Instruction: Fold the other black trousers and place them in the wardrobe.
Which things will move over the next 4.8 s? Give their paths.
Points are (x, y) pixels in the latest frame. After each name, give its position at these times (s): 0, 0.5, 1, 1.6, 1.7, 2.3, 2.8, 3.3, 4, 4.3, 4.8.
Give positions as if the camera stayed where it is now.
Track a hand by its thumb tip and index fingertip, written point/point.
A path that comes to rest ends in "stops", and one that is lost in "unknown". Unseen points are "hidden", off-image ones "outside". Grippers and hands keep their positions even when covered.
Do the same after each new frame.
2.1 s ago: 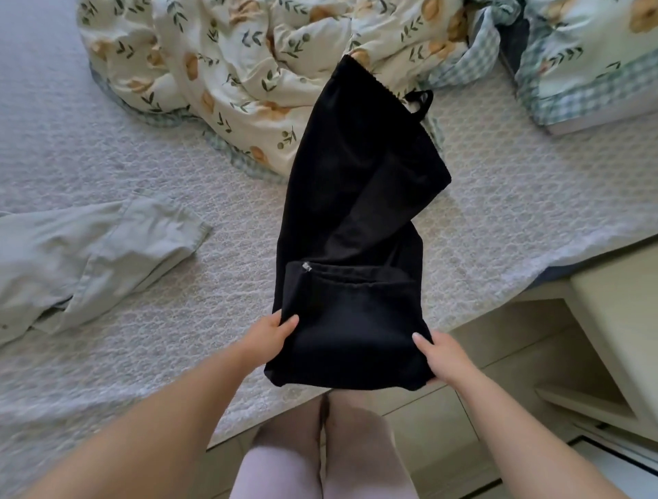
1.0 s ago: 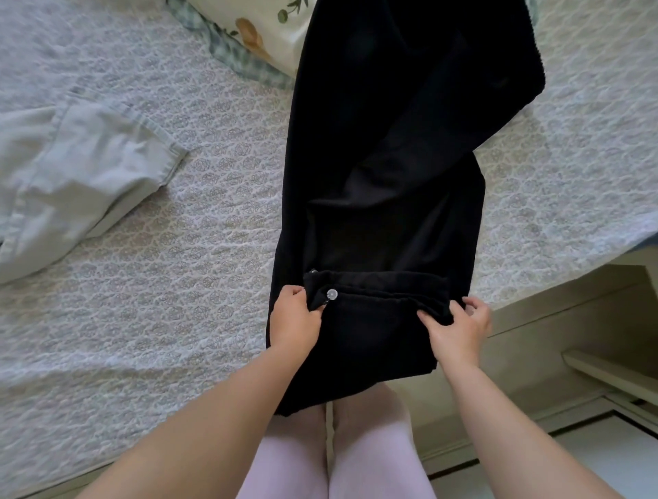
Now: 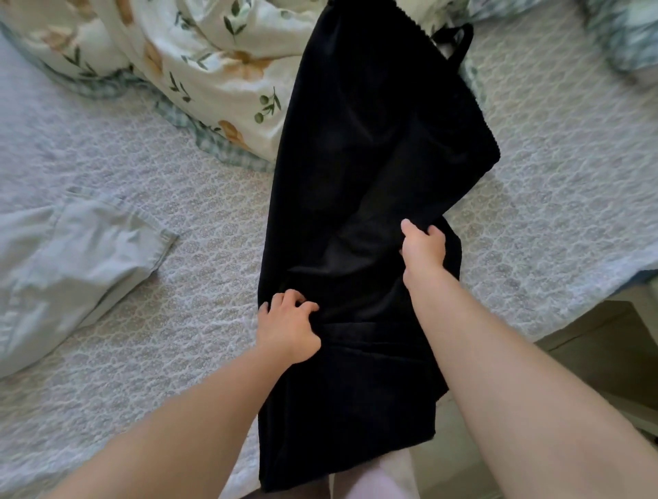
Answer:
black drawstring trousers: (355, 242) (363, 224) (370, 216) (375, 167) (374, 120) (363, 130) (363, 133) (366, 156) (360, 161) (360, 166) (365, 188)
left hand: (314, 328)/(316, 298) (345, 156)/(313, 142) (359, 94)/(330, 73) outside outside (310, 96)/(282, 66) (311, 207)/(299, 207) (300, 218)/(292, 221) (284, 244)/(278, 247) (292, 273)/(290, 277) (359, 328)/(350, 329)
right hand: (404, 218)/(423, 222) (333, 130)/(345, 88) (418, 102)/(447, 109) (424, 22)/(433, 19) outside (355, 88)/(361, 53) (360, 207)/(356, 184) (338, 222)/(340, 188) (318, 230)/(320, 212) (374, 237)/(394, 199) (418, 283)/(423, 283)

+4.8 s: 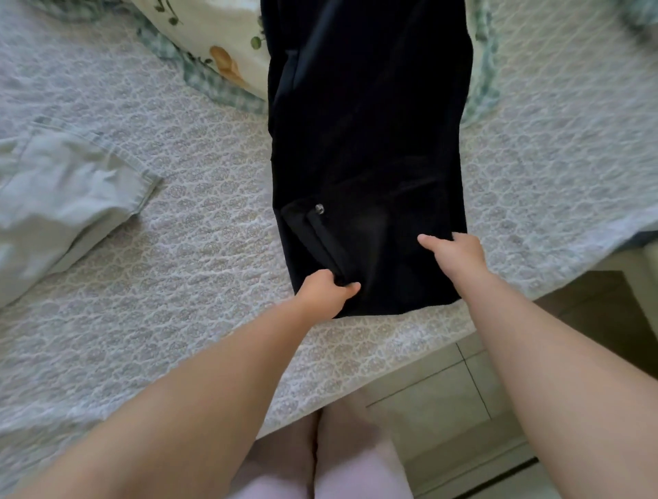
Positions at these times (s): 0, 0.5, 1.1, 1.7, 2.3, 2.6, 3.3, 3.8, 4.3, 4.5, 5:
black drawstring trousers: (370, 129) (390, 140) (389, 147) (386, 153) (391, 180) (395, 174) (392, 180) (389, 169) (391, 136) (389, 162) (385, 150)
left hand: (358, 279)/(347, 283) (342, 272)/(330, 286) (330, 249)/(332, 253) (346, 242)/(342, 254) (378, 383)/(370, 366) (362, 309)/(362, 298) (357, 315)/(330, 279) (344, 332)/(353, 298) (337, 369)/(346, 353) (347, 410)/(340, 414) (335, 282)/(334, 274)
right hand: (422, 233)/(426, 236) (467, 279)/(475, 277) (464, 244)/(462, 242) (428, 231)/(431, 226) (467, 359)/(464, 342) (472, 296)/(466, 292) (457, 285)/(472, 246) (487, 305)/(458, 272) (520, 343)/(472, 328) (514, 380)/(502, 397) (478, 272)/(476, 262)

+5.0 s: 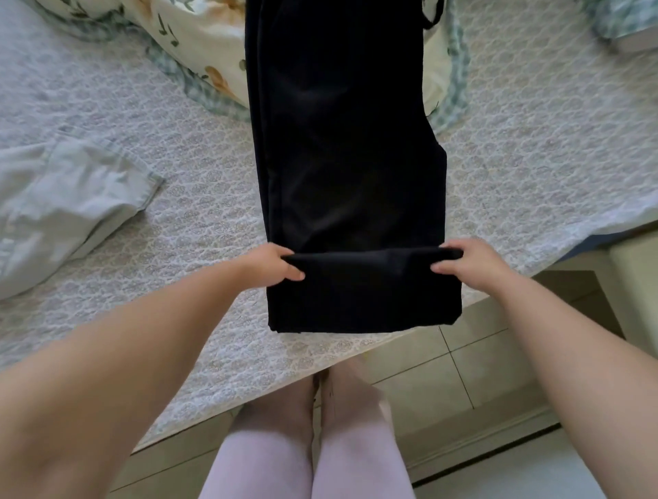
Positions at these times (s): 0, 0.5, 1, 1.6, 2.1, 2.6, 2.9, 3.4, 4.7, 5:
black drawstring trousers: (350, 159) (351, 170) (351, 173) (352, 182) (348, 191) (343, 209) (342, 201) (340, 196) (341, 213) (348, 285)
left hand: (304, 273)/(306, 266) (309, 262)/(300, 254) (323, 286)/(306, 244) (298, 296)/(309, 264) (294, 337)/(302, 334) (282, 320)/(297, 313) (291, 248)/(286, 239) (300, 247)/(273, 209) (262, 285)/(304, 258) (262, 352)/(296, 323)
right hand: (431, 267)/(429, 259) (418, 259)/(420, 251) (396, 281)/(408, 239) (432, 288)/(411, 248) (435, 326)/(421, 331) (439, 302)/(432, 299) (416, 252)/(414, 240) (414, 246)/(447, 218) (450, 265)/(409, 254) (437, 322)/(426, 330)

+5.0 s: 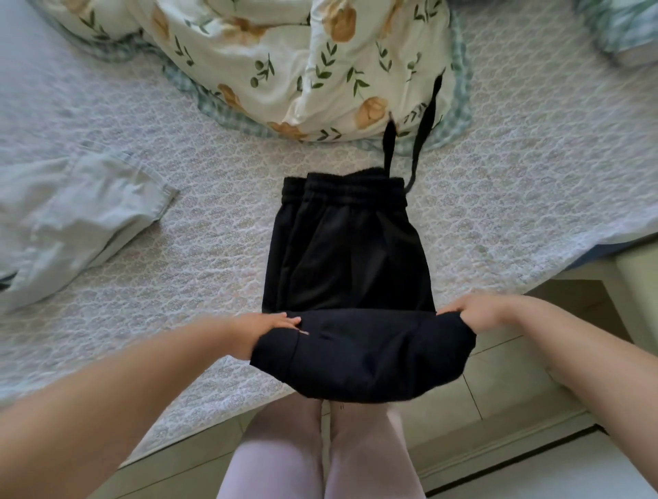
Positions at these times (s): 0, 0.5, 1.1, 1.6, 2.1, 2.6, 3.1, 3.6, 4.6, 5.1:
black drawstring trousers: (355, 293) (365, 285) (355, 268) (352, 264) (346, 274) (355, 270) (446, 257) hidden hidden hidden
left hand: (270, 358)/(303, 330) (297, 290)/(295, 298) (301, 251)/(292, 250) (291, 238)/(272, 241) (304, 264)/(307, 257) (307, 271)/(316, 259) (349, 182)/(357, 189) unknown
right hand: (443, 330)/(432, 339) (462, 290)/(449, 292) (414, 246)/(422, 241) (417, 217)/(420, 219) (384, 253)/(376, 247) (410, 263)/(400, 257) outside/(593, 234) unknown

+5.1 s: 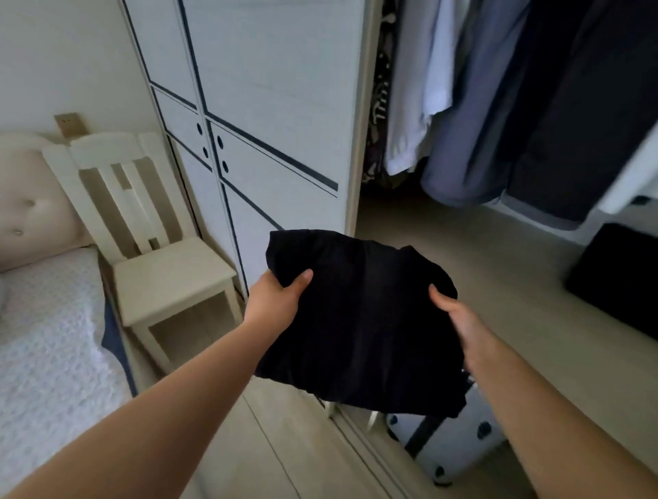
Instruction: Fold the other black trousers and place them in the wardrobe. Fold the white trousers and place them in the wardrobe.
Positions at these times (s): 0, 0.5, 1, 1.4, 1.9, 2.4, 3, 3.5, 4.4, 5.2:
black drawstring trousers: (365, 324) (548, 334) (620, 371) (619, 380) (620, 374) (645, 376) (655, 362) outside hidden hidden
left hand: (308, 265)/(292, 265) (485, 264)/(462, 262) (567, 293)/(542, 293) (555, 303)/(512, 265) (575, 375)/(594, 336) (607, 381)/(620, 338) (610, 311)/(610, 284) (510, 311)/(517, 273) (167, 398)/(121, 362) outside
right hand: (422, 285)/(405, 302) (625, 308)/(599, 317) outside outside (625, 386)/outside outside (650, 334)/outside (520, 303)/(527, 281) (190, 376)/(183, 335) outside

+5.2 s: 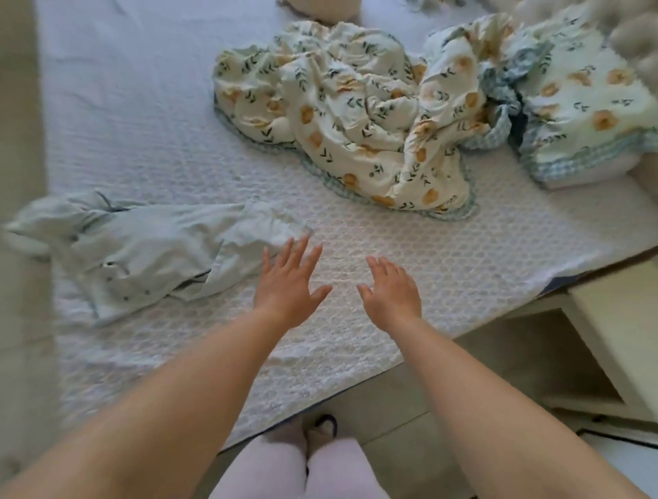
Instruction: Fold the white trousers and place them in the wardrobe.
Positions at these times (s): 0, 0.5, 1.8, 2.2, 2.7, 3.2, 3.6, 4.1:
white trousers with orange patch: (154, 252) (154, 252) (165, 247) (172, 243) (155, 224) (240, 206) (281, 183) (368, 167)
left hand: (331, 279)/(318, 236) (218, 269)/(198, 241) (156, 277)/(158, 298) (180, 277)/(179, 284) (225, 228)/(219, 223) (193, 244)/(196, 254) (232, 166)/(226, 181) (250, 160)/(219, 146)
right hand: (359, 278)/(371, 251) (256, 273)/(255, 246) (205, 260)/(200, 260) (260, 266)/(255, 261) (228, 225)/(218, 220) (298, 122)/(295, 128) (387, 95)/(385, 105) (554, 62)/(546, 68)

